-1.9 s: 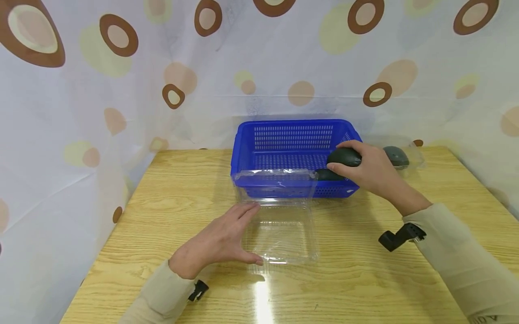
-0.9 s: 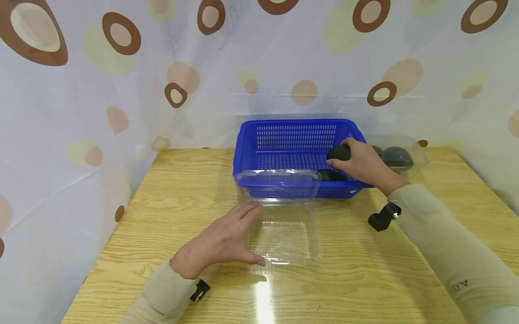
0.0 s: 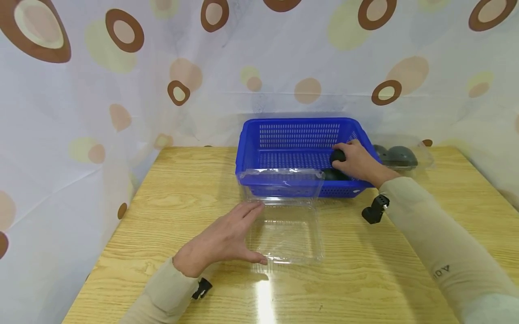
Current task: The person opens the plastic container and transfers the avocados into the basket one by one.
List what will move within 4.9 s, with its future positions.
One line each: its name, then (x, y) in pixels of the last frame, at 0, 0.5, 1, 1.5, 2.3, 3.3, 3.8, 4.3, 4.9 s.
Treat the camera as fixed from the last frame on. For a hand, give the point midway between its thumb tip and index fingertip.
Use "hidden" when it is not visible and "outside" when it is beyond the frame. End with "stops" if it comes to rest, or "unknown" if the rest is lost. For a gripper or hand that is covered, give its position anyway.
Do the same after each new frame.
right hand: (336, 154) (333, 156) (335, 158) (332, 153) (336, 164) (328, 206) (310, 228) (300, 233) (301, 231)

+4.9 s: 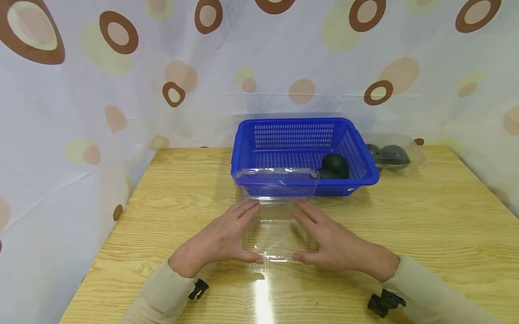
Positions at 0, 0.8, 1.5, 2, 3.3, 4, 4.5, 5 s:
empty clear plastic clamshell container: (277, 218) (269, 218) (255, 218) (240, 218) (207, 221) (198, 215) (199, 210) (200, 203)
left hand: (266, 228) (260, 227) (247, 228) (234, 228) (206, 229) (197, 225) (196, 219) (198, 212)
right hand: (297, 229) (289, 229) (275, 228) (262, 227) (232, 229) (221, 221) (221, 214) (222, 207)

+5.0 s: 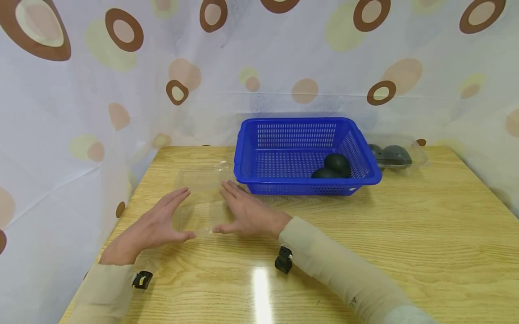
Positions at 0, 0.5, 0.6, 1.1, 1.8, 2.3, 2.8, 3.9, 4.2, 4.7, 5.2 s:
left hand: (201, 210) (204, 204) (205, 204) (207, 202) (214, 200) (229, 197) (252, 195) (330, 198) (350, 197) (386, 191) (407, 181)
right hand: (225, 205) (225, 200) (224, 200) (229, 200) (243, 206) (264, 212) (298, 208) (379, 185) (392, 177) (405, 171) (410, 167)

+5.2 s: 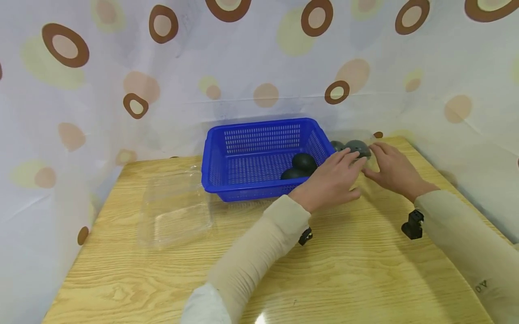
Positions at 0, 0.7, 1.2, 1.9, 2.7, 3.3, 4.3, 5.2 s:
clear plastic clamshell container with two avocados: (354, 148) (353, 149) (353, 149) (358, 158) (368, 174) (367, 177) (365, 188) (363, 202)
left hand: (365, 173) (367, 165) (366, 166) (371, 172) (372, 190) (367, 190) (367, 196) (366, 210)
right hand: (368, 160) (363, 156) (362, 158) (367, 168) (379, 185) (378, 187) (382, 182) (381, 191)

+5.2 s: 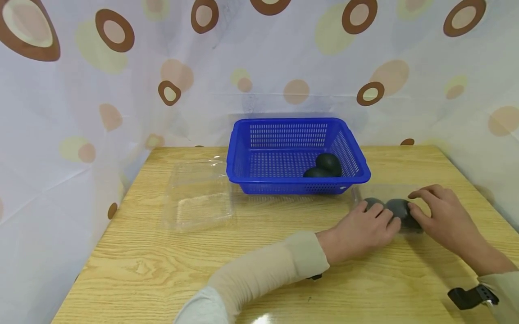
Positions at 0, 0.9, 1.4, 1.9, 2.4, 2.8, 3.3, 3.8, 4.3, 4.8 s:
clear plastic clamshell container with two avocados: (389, 210) (366, 215) (349, 217) (331, 218) (316, 221) (307, 224) (301, 226) stops
left hand: (391, 219) (368, 226) (349, 227) (330, 230) (317, 232) (310, 238) (313, 238) (316, 241) (324, 236) (324, 232)
right hand: (410, 201) (388, 208) (371, 210) (354, 212) (337, 214) (328, 217) (323, 219) (346, 214) (344, 224) (344, 226)

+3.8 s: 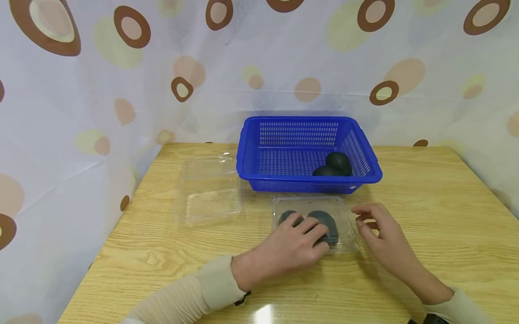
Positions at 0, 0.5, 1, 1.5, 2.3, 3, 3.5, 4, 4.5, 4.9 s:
left hand: (324, 239) (333, 235) (333, 231) (335, 233) (343, 228) (348, 227) (340, 206) (326, 186) (305, 168) (296, 176)
right hand: (356, 214) (354, 224) (353, 226) (351, 225) (352, 225) (352, 226) (351, 227) (351, 230) (347, 233) (343, 234)

